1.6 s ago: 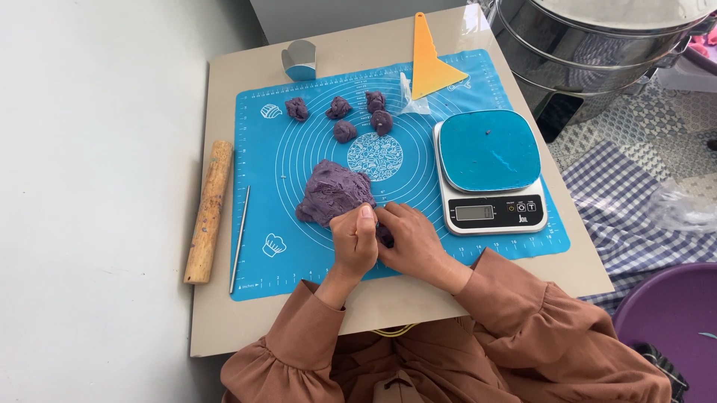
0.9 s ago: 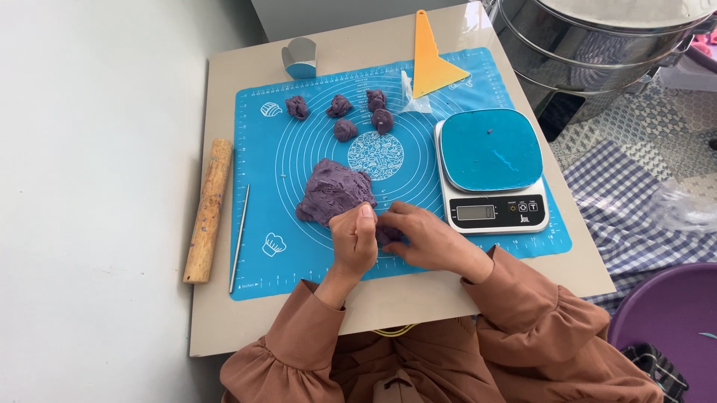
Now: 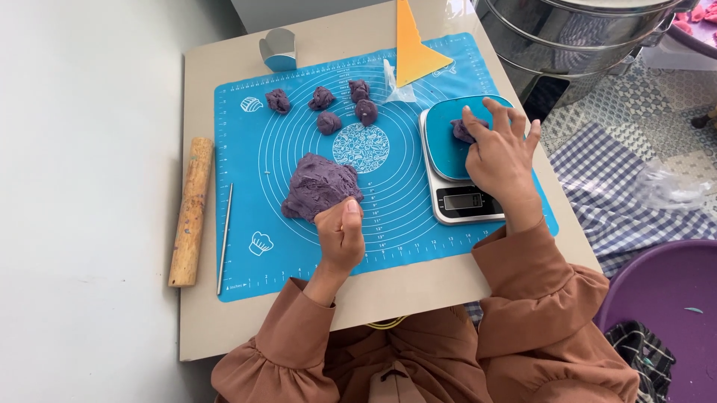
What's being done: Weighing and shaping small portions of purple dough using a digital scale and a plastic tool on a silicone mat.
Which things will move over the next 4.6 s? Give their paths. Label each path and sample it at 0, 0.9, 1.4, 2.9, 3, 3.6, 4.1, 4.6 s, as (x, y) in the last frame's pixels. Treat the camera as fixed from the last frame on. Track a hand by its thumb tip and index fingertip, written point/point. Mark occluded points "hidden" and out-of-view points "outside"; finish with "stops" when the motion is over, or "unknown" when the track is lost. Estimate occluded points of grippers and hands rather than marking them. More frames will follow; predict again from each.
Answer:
left hand: (347, 203)/(359, 231) (345, 203)/(359, 231) (326, 195)/(344, 226) (311, 204)/(333, 235) (311, 206)/(332, 236) (325, 198)/(344, 211) (316, 202)/(341, 210) (338, 201)/(354, 210)
right hand: (480, 148)/(464, 115) (512, 124)/(498, 101) (447, 144)/(434, 136) (363, 206)/(358, 198) (363, 206)/(358, 199) (362, 206)/(358, 197) stops

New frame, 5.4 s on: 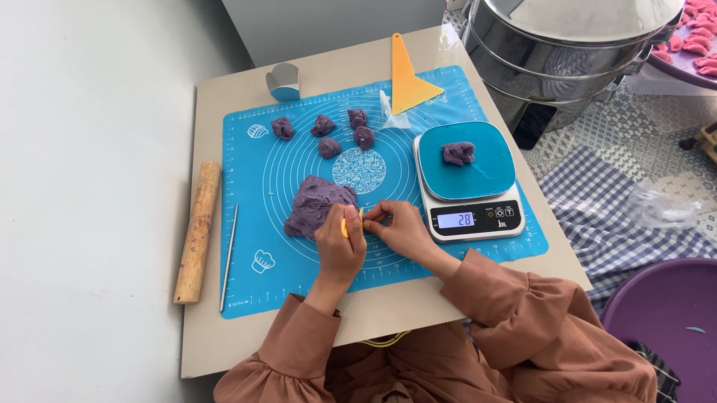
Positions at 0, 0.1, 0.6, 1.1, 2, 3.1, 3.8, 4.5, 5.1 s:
small yellow plastic scraper: (348, 225) (347, 222) (353, 207) (355, 214) (342, 217) stops
left hand: (352, 209)/(358, 220) (351, 207)/(357, 218) (362, 191)/(363, 208) (365, 198)/(366, 216) (352, 201)/(359, 219) stops
right hand: (364, 224)/(363, 218) (365, 224)/(363, 219) (367, 227)/(363, 221) (370, 219)/(363, 213) (473, 140)/(468, 135) (464, 150)/(463, 147) (500, 127)/(493, 123) (484, 136)/(480, 131) (470, 156)/(465, 139)

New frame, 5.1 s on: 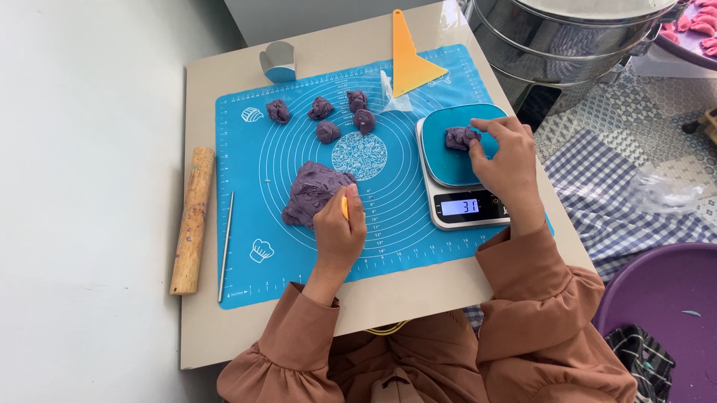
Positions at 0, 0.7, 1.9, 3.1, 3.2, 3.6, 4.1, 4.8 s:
right hand: (475, 142)/(471, 124) (473, 137)/(473, 125) (376, 225)/(375, 219) (511, 131)/(485, 118) (510, 130)/(484, 119) (501, 128)/(481, 122) (490, 128)/(476, 122) (458, 139)/(460, 132)

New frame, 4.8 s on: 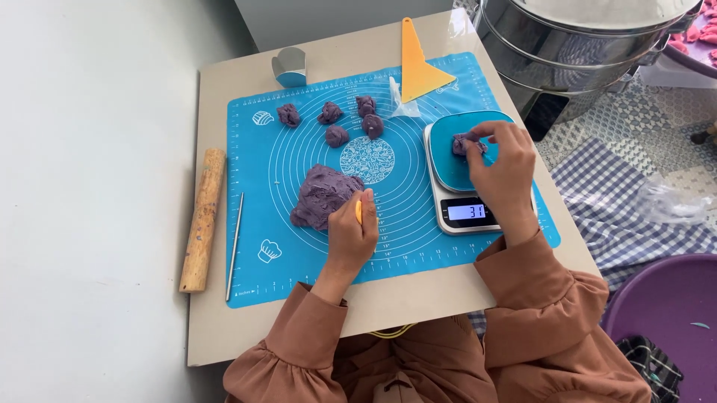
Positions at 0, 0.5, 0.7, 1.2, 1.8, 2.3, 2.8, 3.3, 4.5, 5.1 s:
small yellow plastic scraper: (360, 213) (365, 228) (365, 227) (369, 226) (367, 219) (368, 223) (366, 222) (366, 220) (367, 234) (347, 240)
purple dough portion: (466, 146) (466, 146) (466, 146) (466, 146) (466, 146) (466, 146) (466, 146) (460, 147) (325, 126) (297, 146)
tiny purple dough bit: hidden (387, 237) (386, 236) (425, 192) (474, 137) hidden hidden hidden hidden hidden
left hand: (372, 196)/(376, 214) (359, 196)/(370, 221) (361, 198)/(370, 222) (367, 196)/(373, 222) (380, 201)/(381, 221) (378, 204)/(380, 220) (379, 205)/(381, 220) (381, 204)/(383, 220) (379, 213)/(375, 233) (357, 219)/(363, 238)
right hand: (466, 146)/(469, 139) (392, 234)/(387, 233) (392, 232)/(385, 229) (391, 237)/(388, 230) (471, 146)/(474, 138) (515, 136)/(498, 124) (503, 139)/(490, 130) (454, 158)/(453, 127) (326, 147)/(311, 116) (334, 149)/(323, 141)

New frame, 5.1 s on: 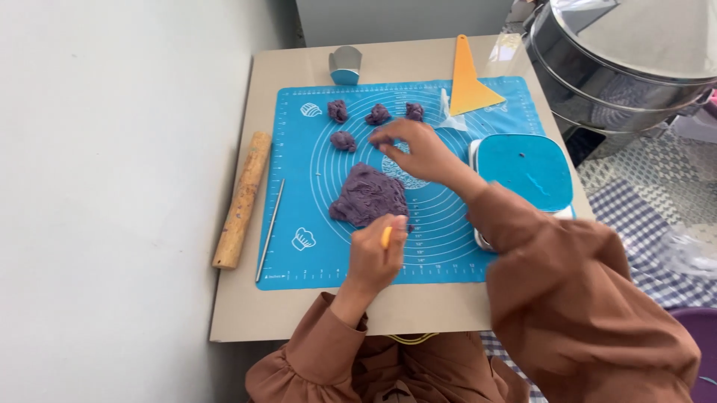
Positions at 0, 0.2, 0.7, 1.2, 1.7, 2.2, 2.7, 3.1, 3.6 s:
small yellow plastic scraper: (387, 237) (374, 230) (378, 202) (388, 206) (395, 207) hidden hidden hidden hidden
left hand: (401, 218)/(401, 238) (352, 205)/(374, 224) (350, 169)/(372, 199) (368, 186)/(375, 211) (375, 183)/(383, 209) (410, 187)/(410, 215) (412, 160)/(416, 189) (428, 174)/(424, 206) (396, 179)/(397, 202)
right hand: (381, 148)/(370, 138) (412, 202)/(407, 181) (382, 225)/(394, 197) (386, 222)/(412, 189) (394, 224)/(417, 194) (398, 221)/(422, 203) (395, 229)/(415, 203) (405, 231)/(419, 206) (403, 234)/(396, 219)

